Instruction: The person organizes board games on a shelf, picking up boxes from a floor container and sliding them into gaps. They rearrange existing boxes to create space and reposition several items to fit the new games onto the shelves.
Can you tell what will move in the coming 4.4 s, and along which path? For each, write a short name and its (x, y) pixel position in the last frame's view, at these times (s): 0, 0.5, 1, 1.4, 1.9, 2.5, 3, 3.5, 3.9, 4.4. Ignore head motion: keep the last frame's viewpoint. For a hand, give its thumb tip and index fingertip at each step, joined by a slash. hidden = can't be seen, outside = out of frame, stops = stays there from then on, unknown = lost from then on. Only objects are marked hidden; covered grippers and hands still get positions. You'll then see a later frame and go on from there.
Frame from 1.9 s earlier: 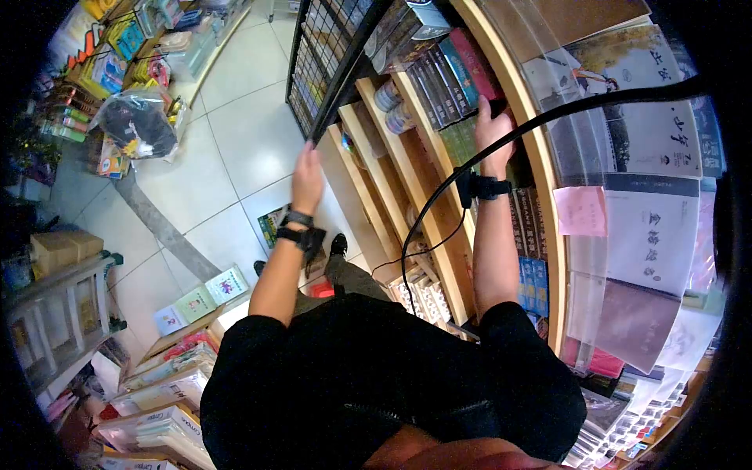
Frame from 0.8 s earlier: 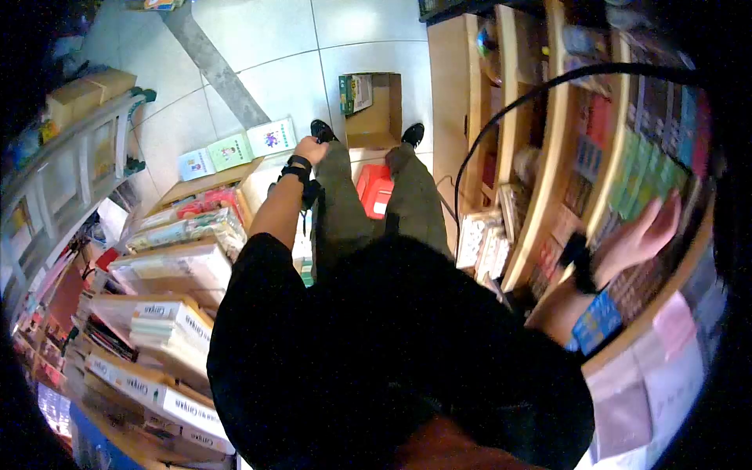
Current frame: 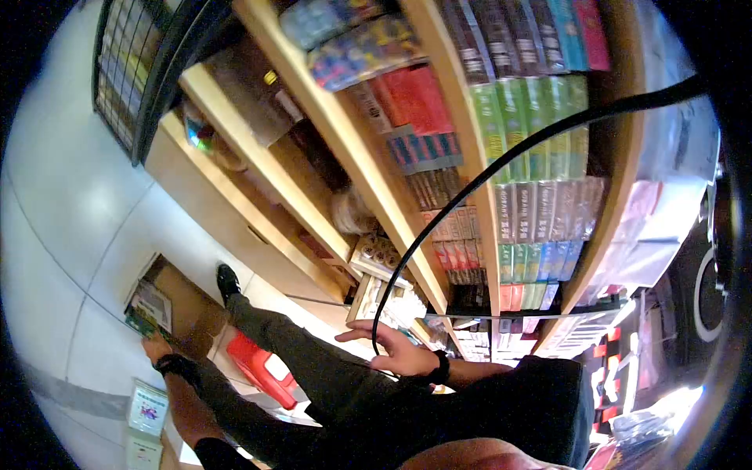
green and white board game box: (149, 311) (171, 355) (177, 393) (179, 392) (207, 390) (178, 384) (165, 376) (156, 371) (157, 368) (176, 378)
blue magnetic flying chess box: (552, 295) (552, 295) (552, 295) (552, 295) (552, 295) (552, 295) (548, 288) (553, 304) (561, 314) (542, 365)
left hand: (158, 332)/(149, 340) (178, 374)/(170, 375) (193, 426)/(186, 419) (199, 424)/(188, 414) (215, 406)/(205, 400) (202, 410)/(195, 400) (190, 414)/(176, 403) (183, 411)/(168, 399) (182, 410)/(166, 397) (195, 406)/(182, 396)
right hand: (373, 359)/(352, 322) (524, 295)/(478, 294) (539, 305)/(524, 298) (549, 313)/(540, 304) (548, 304)/(535, 295) (549, 297)/(528, 289) (543, 289)/(530, 290) (549, 312)/(528, 306) (549, 328)/(542, 319) (538, 400)/(530, 385)

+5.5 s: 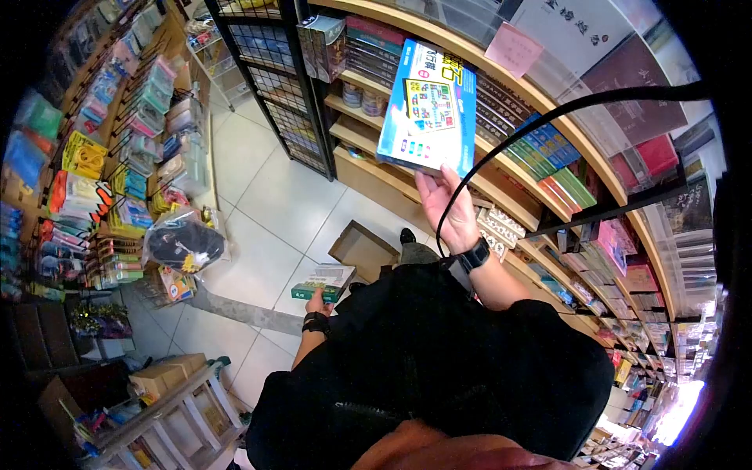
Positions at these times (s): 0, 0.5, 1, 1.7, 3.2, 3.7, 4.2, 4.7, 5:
green and white board game box: (323, 282) (325, 284) (320, 280) (308, 253) (309, 266) (312, 244) (354, 168) (409, 111) (414, 105)
blue magnetic flying chess box: (430, 108) (425, 71) (433, 59) (429, 63) (433, 79) (457, 149) (557, 247) (581, 250) (581, 248)
left hand: (323, 284)/(322, 289) (323, 287)/(323, 290) (320, 286)/(319, 288) (313, 261)/(312, 262) (303, 274)/(304, 278) (295, 258)/(298, 261) (299, 211)/(308, 199) (375, 158)/(384, 144) (386, 150)/(392, 139)
right hand: (445, 164)/(439, 149) (429, 87)/(431, 78) (448, 65)/(437, 82) (586, 147)/(574, 146) (450, 102)/(437, 102) (516, 180)/(486, 175) (603, 287)/(586, 282) (603, 313)/(594, 298) (596, 312)/(589, 295)

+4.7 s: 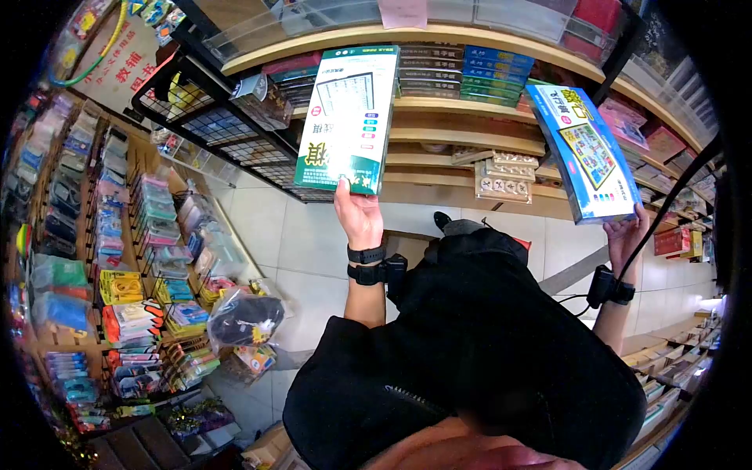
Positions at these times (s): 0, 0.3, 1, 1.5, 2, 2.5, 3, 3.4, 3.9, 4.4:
green and white board game box: (348, 120) (350, 111) (354, 101) (353, 75) (353, 60) stops
blue magnetic flying chess box: (584, 152) (583, 149) (579, 129) (565, 100) (557, 89) (557, 83) (554, 77) (546, 76) stops
left hand: (341, 176)/(345, 160) (349, 164)/(351, 151) (349, 146)/(352, 134) (350, 91)/(356, 87) (362, 48)/(372, 60) (352, 51)/(362, 60) (342, 64)/(331, 67) (367, 61)/(320, 63) unknown
right hand: (639, 203)/(623, 192) (632, 206)/(617, 192) (616, 180)/(602, 167) (595, 119)/(581, 113) (584, 91)/(563, 102) (581, 84)/(560, 94) (544, 73)/(539, 93) (411, 81)/(405, 74) (388, 76)/(370, 54) (382, 75)/(366, 54)

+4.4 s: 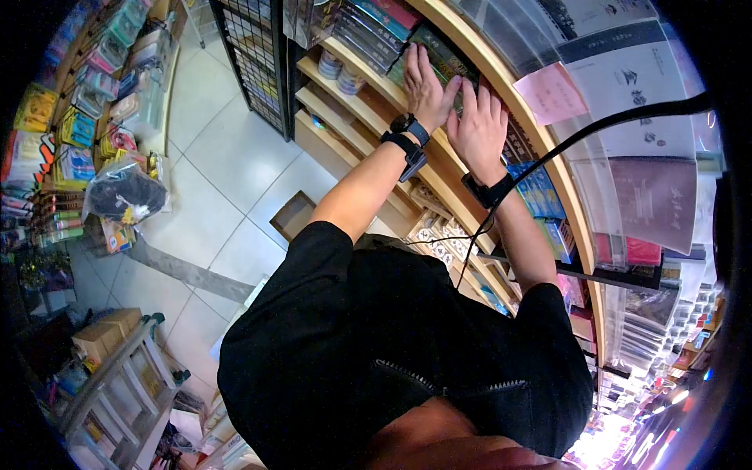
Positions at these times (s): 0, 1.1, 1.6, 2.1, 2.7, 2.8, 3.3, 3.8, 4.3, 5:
left hand: (460, 77)/(420, 44) (427, 60)/(421, 43) (424, 59)/(418, 45) (422, 60)/(416, 46) (444, 77)/(421, 42) (451, 72)/(423, 38) (430, 59)/(414, 35) (431, 62)/(414, 36) (480, 101)/(447, 52) (480, 101)/(454, 56)
right hand: (457, 107)/(468, 77) (460, 109)/(470, 76) (461, 109)/(469, 76) (464, 109)/(470, 76) (485, 151)/(491, 123) (493, 161)/(497, 137) (513, 197)/(512, 183) unknown

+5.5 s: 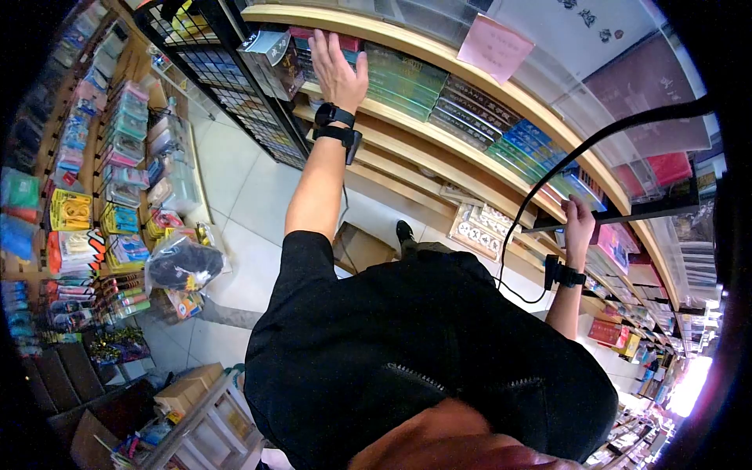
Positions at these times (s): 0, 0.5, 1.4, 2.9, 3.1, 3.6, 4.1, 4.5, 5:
left hand: (362, 51)/(331, 33) (361, 49)/(347, 40) (363, 49)/(350, 40) (395, 161)/(396, 149) (392, 162)/(394, 149) (356, 178)/(357, 165) (325, 203)/(324, 194) (310, 254)/(310, 253) (314, 264)/(313, 262)
right hand: (571, 198)/(569, 193) (564, 195)/(562, 189) (593, 204)/(604, 202) (591, 200)/(604, 204) (588, 196)/(604, 202) (585, 193)/(604, 199) (591, 213)/(605, 210) (587, 221)/(582, 212) (602, 190)/(592, 187)

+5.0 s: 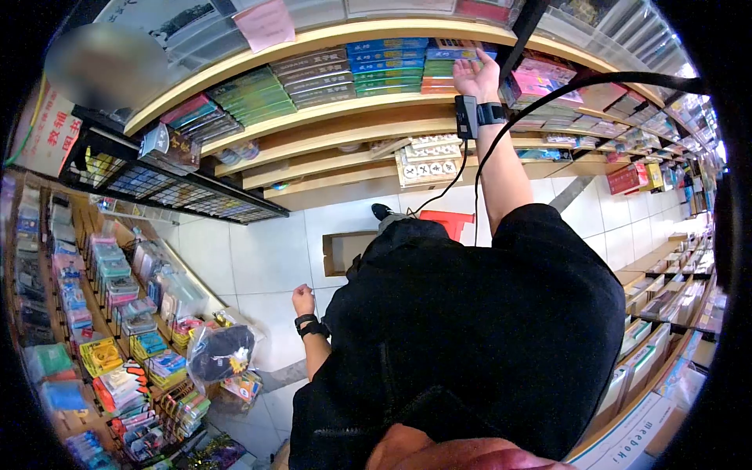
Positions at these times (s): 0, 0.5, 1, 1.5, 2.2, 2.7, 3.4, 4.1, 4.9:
blue magnetic flying chess box: (458, 52) (466, 47) (474, 59) (489, 89) (524, 165) (522, 163) (500, 135) (483, 99) (483, 103)
small stack of light green game boxes: (443, 69) (443, 69) (443, 69) (443, 69) (443, 69) (462, 60) (471, 49) (471, 46) (476, 56)
left hand: (304, 282)/(305, 281) (304, 199)/(304, 193) (365, 143)/(367, 137) (424, 84)/(436, 85) (452, 78)/(449, 80) (458, 80)/(454, 78) (457, 59)/(462, 54) (458, 56)/(465, 55) (446, 40)/(454, 44)
right hand: (479, 44)/(471, 50) (477, 43)/(472, 41) (484, 56)/(477, 57) (521, 117)/(510, 109) (560, 205)/(553, 198) (558, 208)/(550, 199) (521, 185)/(516, 170) (483, 114)/(476, 108) (484, 121)/(473, 123)

